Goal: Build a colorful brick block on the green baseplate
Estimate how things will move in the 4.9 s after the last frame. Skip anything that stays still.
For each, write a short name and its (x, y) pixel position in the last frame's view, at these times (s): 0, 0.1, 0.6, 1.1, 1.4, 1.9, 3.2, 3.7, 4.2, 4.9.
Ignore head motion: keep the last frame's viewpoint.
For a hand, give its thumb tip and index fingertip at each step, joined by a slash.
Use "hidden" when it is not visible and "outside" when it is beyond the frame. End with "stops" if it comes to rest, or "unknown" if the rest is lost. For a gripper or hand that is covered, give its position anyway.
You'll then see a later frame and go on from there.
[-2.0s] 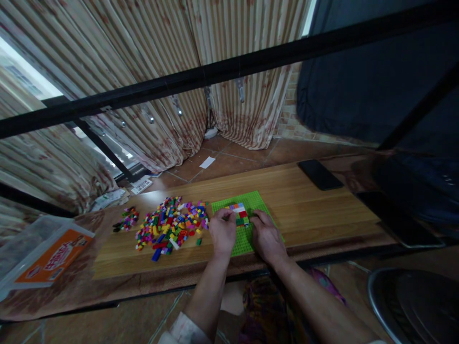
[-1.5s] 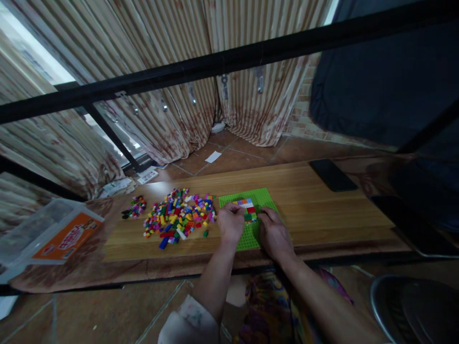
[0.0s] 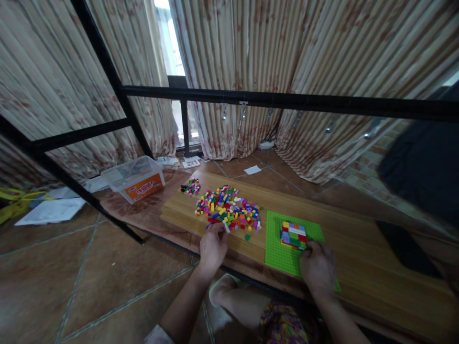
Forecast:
small orange brick: hidden hidden hidden hidden hidden hidden (264, 229) (280, 226) (284, 225) (286, 225)
left hand: (224, 234)/(225, 226) (230, 230)/(231, 222) (231, 221)/(233, 212) (242, 220)/(244, 218) (232, 221)/(235, 216) (229, 220)/(233, 215) (265, 230)/(264, 224) (286, 229)/(282, 225) (285, 229)/(285, 223) (288, 230)/(287, 224)

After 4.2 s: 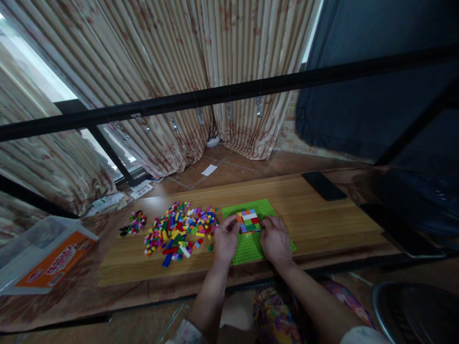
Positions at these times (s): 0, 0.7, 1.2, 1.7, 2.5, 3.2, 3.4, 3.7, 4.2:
left hand: (240, 223)/(239, 216) (242, 222)/(240, 217) (241, 222)/(241, 215) (240, 224)/(245, 221) (219, 239)/(224, 229) (193, 255)/(197, 246) (201, 247)/(205, 239) (207, 242)/(213, 236) (228, 231)/(232, 228)

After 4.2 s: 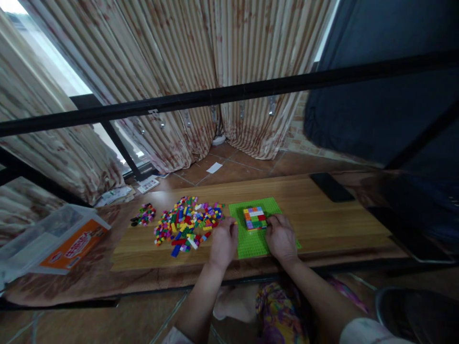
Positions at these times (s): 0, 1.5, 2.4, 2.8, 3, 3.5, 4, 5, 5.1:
left hand: (235, 226)/(239, 223) (246, 218)/(247, 216) (248, 217)/(246, 215) (177, 236)/(180, 234) (156, 242)/(160, 238) (157, 238)/(160, 234) stops
right hand: (272, 226)/(266, 224) (272, 225)/(265, 223) (272, 225)/(265, 224) (272, 226)/(266, 225) (274, 224)/(269, 222) (215, 236)/(210, 233) (205, 229)/(201, 226) (174, 260)/(170, 259) (174, 259)/(171, 261)

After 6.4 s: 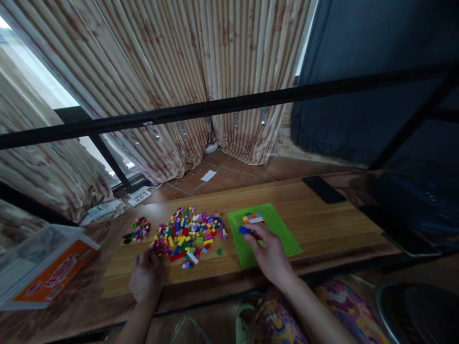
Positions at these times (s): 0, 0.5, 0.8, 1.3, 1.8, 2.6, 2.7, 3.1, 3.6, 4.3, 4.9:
long blue brick: (245, 230) (265, 228) (260, 230) (259, 230) (262, 228) stops
left hand: (154, 253)/(153, 250) (154, 252)/(152, 250) (154, 252)/(152, 250) (151, 252)/(150, 251) (239, 245)/(239, 238) (259, 241)/(262, 226) (259, 241)/(262, 226) (259, 242)/(261, 227) (224, 268)/(224, 256) (198, 245)/(203, 235) (238, 243)/(242, 235)
right hand: (247, 234)/(241, 228) (271, 231)/(264, 227) (266, 230)/(260, 229) (264, 233)/(258, 229) (266, 231)/(260, 226) (266, 221)/(263, 223) (265, 222)/(262, 223) (264, 222)/(262, 224) (268, 224)/(267, 228) stops

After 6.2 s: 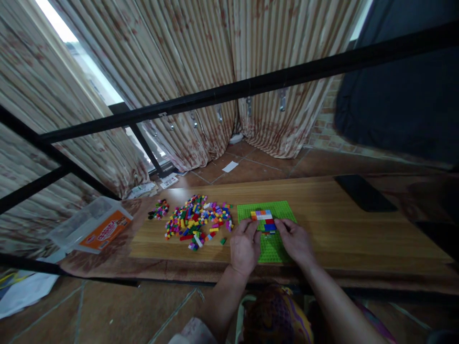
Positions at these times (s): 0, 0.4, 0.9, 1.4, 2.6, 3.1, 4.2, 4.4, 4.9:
long red brick: (186, 237) (186, 237) (186, 237) hidden (236, 234) (253, 229) (258, 229) hidden hidden
left hand: (257, 233)/(261, 222) (248, 236)/(250, 229) (212, 241)/(215, 235) (189, 226)/(189, 220) (243, 236)/(241, 230) (257, 230)/(259, 229) (259, 226)/(264, 226) (259, 225)/(263, 226) (259, 225)/(260, 225)

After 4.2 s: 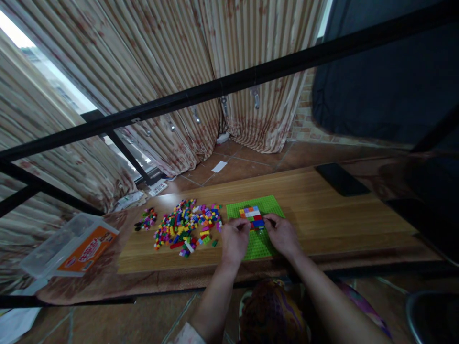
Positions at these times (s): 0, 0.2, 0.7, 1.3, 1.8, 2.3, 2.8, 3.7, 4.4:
left hand: (248, 224)/(253, 223) (248, 223)/(252, 223) (247, 223)/(249, 222) (246, 227)/(249, 224) (248, 224)/(244, 223) (250, 224)/(242, 223) (251, 224)/(242, 222) (240, 216)/(237, 221) (198, 261)/(200, 256)

